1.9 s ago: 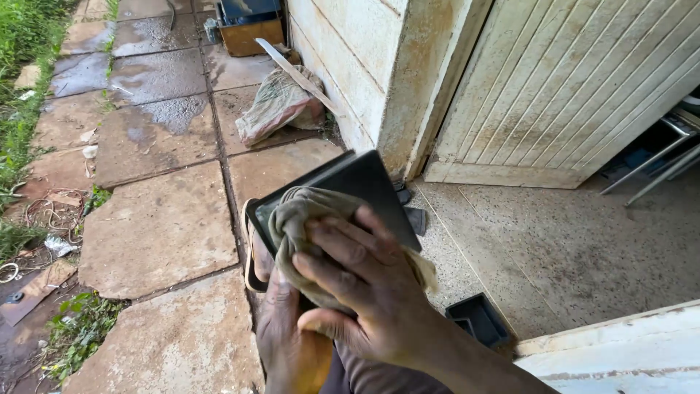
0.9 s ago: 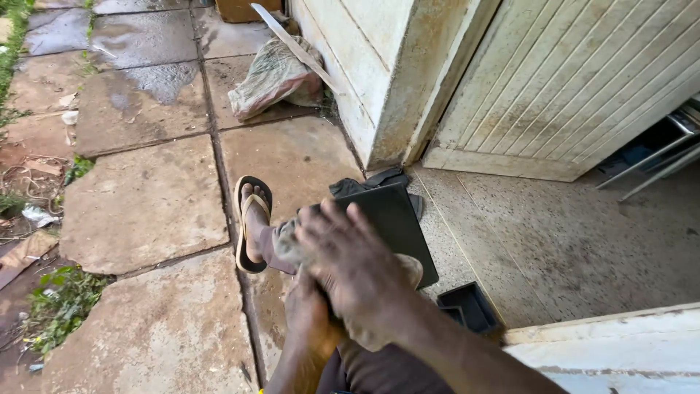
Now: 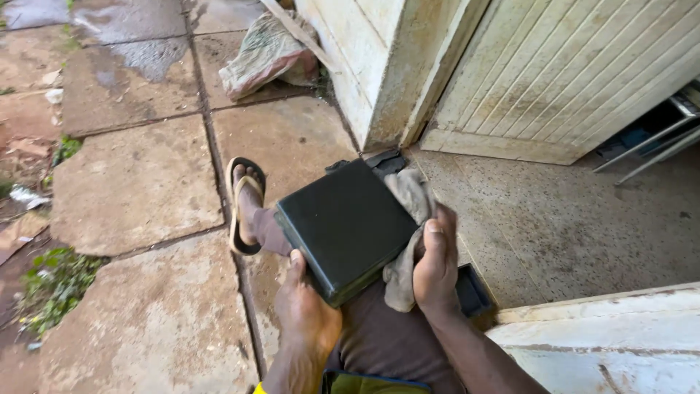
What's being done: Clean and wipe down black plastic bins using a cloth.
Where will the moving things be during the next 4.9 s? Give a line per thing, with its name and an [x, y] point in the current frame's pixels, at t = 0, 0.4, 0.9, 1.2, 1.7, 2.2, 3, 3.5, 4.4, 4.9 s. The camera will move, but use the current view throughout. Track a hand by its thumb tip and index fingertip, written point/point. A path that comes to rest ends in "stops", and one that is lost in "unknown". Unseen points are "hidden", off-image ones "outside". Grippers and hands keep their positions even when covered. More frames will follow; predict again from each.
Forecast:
square black plastic bin: [345, 230] [345, 221] [318, 219] [316, 223] [319, 229] [313, 219] [317, 216] [333, 212] [338, 224] [341, 231]
beige-grey wiping cloth: [409, 230] [409, 211] [422, 258] [407, 304] [404, 319] [393, 311] [402, 262] [351, 245] [335, 198] [371, 228]
left hand: [293, 253]/[315, 234] [302, 244]/[335, 238] [333, 251]/[323, 236] [353, 270]/[352, 263] [357, 279]/[358, 272] [347, 271]/[347, 263] [348, 265]/[349, 255] [315, 256]/[354, 245] [366, 270]/[363, 257] [346, 259]/[359, 266]
right hand: [437, 224]/[422, 203] [440, 198]/[428, 186] [443, 230]/[439, 207] [383, 271]/[390, 260] [381, 279]/[394, 271] [375, 268]/[387, 262] [385, 217]/[389, 210] [355, 274]/[345, 275] [326, 251]/[317, 242] [382, 286]/[372, 241]

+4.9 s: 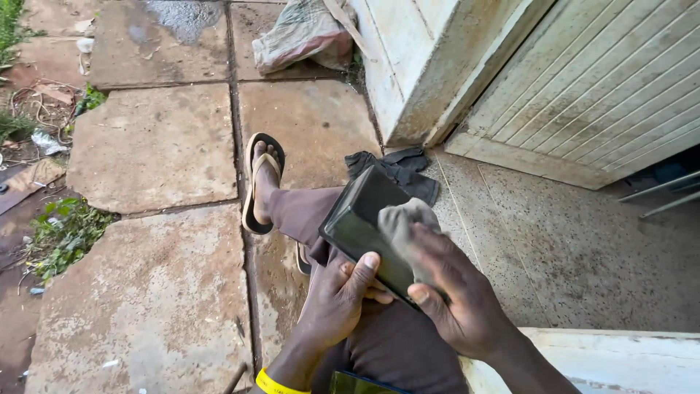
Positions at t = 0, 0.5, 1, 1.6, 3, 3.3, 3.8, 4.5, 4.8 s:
square black plastic bin: [370, 228] [376, 239] [356, 233] [381, 232] [380, 218] [395, 216] [399, 227] [372, 242] [348, 244]
beige-grey wiping cloth: [409, 230] [422, 232] [382, 215] [468, 253] [359, 211] [353, 216] [372, 256] [439, 254] [491, 281]
left hand: [372, 257]/[382, 266] [357, 254]/[382, 271] [336, 251]/[361, 266] [344, 252]/[374, 259] [293, 276]/[338, 276] [283, 264]/[338, 278] [297, 253]/[362, 244] [295, 250]/[329, 248] [275, 229]/[304, 213]
right hand: [413, 292]/[407, 244] [418, 199]/[398, 200] [374, 246]/[359, 212] [504, 219]/[469, 212] [341, 251]/[349, 192] [330, 258]/[319, 223] [387, 322]/[368, 294] [447, 231]/[435, 234] [549, 255]/[501, 250]

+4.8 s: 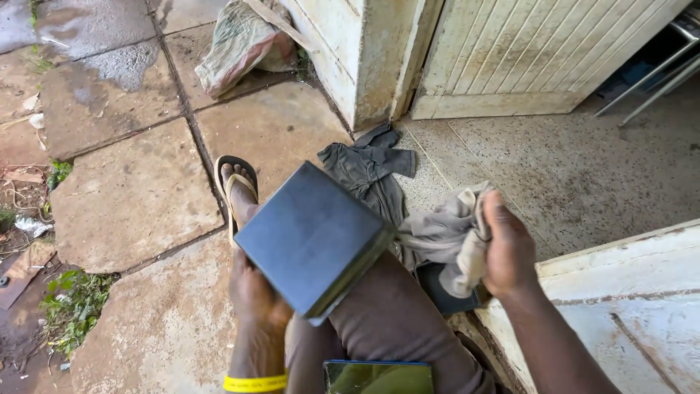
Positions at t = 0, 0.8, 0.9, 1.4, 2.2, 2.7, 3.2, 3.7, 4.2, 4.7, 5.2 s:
square black plastic bin: [313, 240] [299, 259] [301, 258] [289, 234] [276, 303] [311, 261] [329, 291] [300, 312] [284, 273] [290, 292] [321, 266]
beige-grey wiping cloth: [451, 235] [447, 265] [445, 267] [460, 251] [455, 255] [445, 259] [390, 277] [345, 258] [329, 261] [460, 251] [402, 235]
left hand: [236, 248]/[263, 223] [222, 236]/[259, 227] [217, 233]/[257, 220] [204, 304]/[232, 272] [149, 261]/[210, 265] [206, 269]/[231, 276] [280, 283]/[276, 304] [285, 301]/[298, 277] [285, 307]/[289, 274] [150, 281]/[222, 243] [233, 208]/[269, 201]
right hand: [495, 195]/[454, 203] [471, 237]/[455, 234] [469, 235]/[447, 245] [482, 223]/[468, 218] [469, 236]/[475, 239] [457, 241]/[456, 219] [369, 253]/[365, 240] [308, 292]/[308, 277] [294, 296]/[291, 277] [469, 206]/[453, 197] [376, 188]/[378, 181]

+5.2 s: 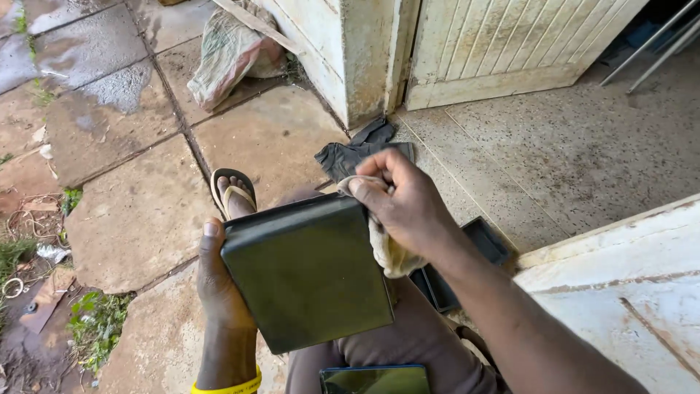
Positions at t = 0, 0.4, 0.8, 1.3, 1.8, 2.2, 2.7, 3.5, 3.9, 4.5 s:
square black plastic bin: [308, 274] [301, 271] [295, 261] [305, 260] [283, 235] [289, 234] [295, 236] [305, 233] [310, 236] [298, 229]
beige-grey wiping cloth: [385, 235] [417, 277] [431, 284] [420, 286] [413, 238] [340, 239] [325, 273] [373, 217] [379, 207] [380, 235]
left hand: [209, 226]/[251, 214] [202, 245]/[242, 230] [190, 265]/[257, 236] [219, 243]/[250, 232] [205, 255]/[239, 231] [226, 259]/[248, 238] [232, 254]/[249, 233] [229, 251]/[244, 238] [255, 245]/[281, 248] [256, 254]/[274, 251]
right hand: [352, 190]/[356, 182] [380, 237]/[387, 239] [401, 241]/[393, 246] [391, 252]/[396, 253] [430, 182]/[407, 194] [334, 231]/[336, 215] [304, 276]/[320, 252] [360, 224]/[359, 194] [368, 169]/[359, 163] [377, 197]/[368, 196]

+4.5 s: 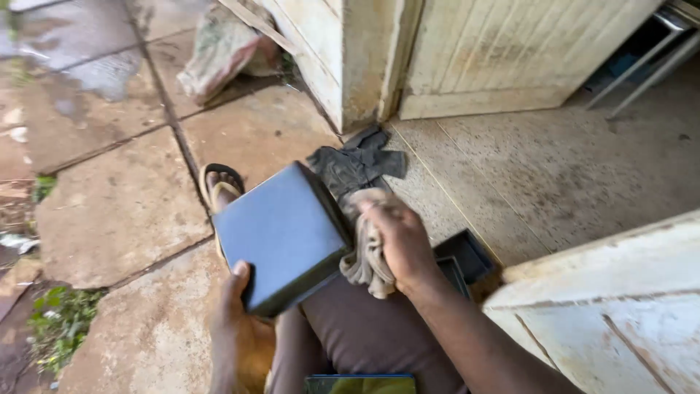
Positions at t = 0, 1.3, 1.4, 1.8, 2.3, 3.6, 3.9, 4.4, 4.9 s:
square black plastic bin: [284, 238] [247, 250] [250, 244] [245, 243] [258, 247] [266, 234] [261, 239] [293, 261] [295, 245]
beige-grey wiping cloth: [369, 246] [330, 229] [334, 238] [331, 249] [338, 268] [322, 251] [297, 316] [356, 274] [277, 296]
left hand: [239, 263]/[257, 259] [239, 282]/[252, 261] [242, 283]/[249, 261] [239, 285]/[251, 263] [236, 290]/[250, 267] [243, 263]/[247, 246] [227, 272]/[232, 251] [233, 279]/[260, 259] [226, 272]/[257, 264]
right hand: [367, 208]/[357, 206] [321, 195]/[317, 186] [333, 214]/[326, 189] [333, 228]/[336, 186] [333, 267]/[339, 209] [313, 267]/[317, 245] [300, 344]/[284, 319] [347, 299]/[348, 262] [259, 332]/[248, 306]

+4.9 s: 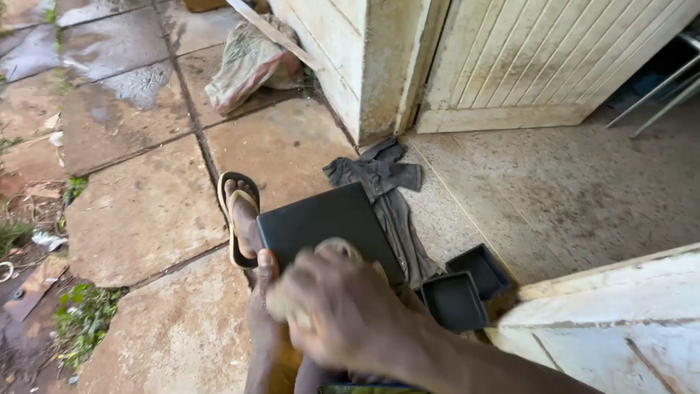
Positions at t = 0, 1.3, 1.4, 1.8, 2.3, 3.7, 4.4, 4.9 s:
square black plastic bin: [326, 241] [381, 261] [383, 264] [388, 261] [389, 258] [382, 254] stops
beige-grey wiping cloth: [312, 285] [471, 255] [470, 247] [344, 216] [405, 244] [350, 262] [359, 254] [367, 267]
left hand: [261, 260]/[288, 257] [322, 275]/[299, 236] [321, 279]/[308, 235] [334, 303]/[324, 236] [334, 296]/[318, 243] [329, 312]/[320, 247] stops
right hand: [293, 318]/[285, 292] [453, 245]/[455, 227] [453, 244]/[462, 221] [338, 227]/[353, 209] [418, 212]/[405, 208] [348, 262]/[342, 243] [331, 256]/[334, 240] [363, 262]/[363, 243]

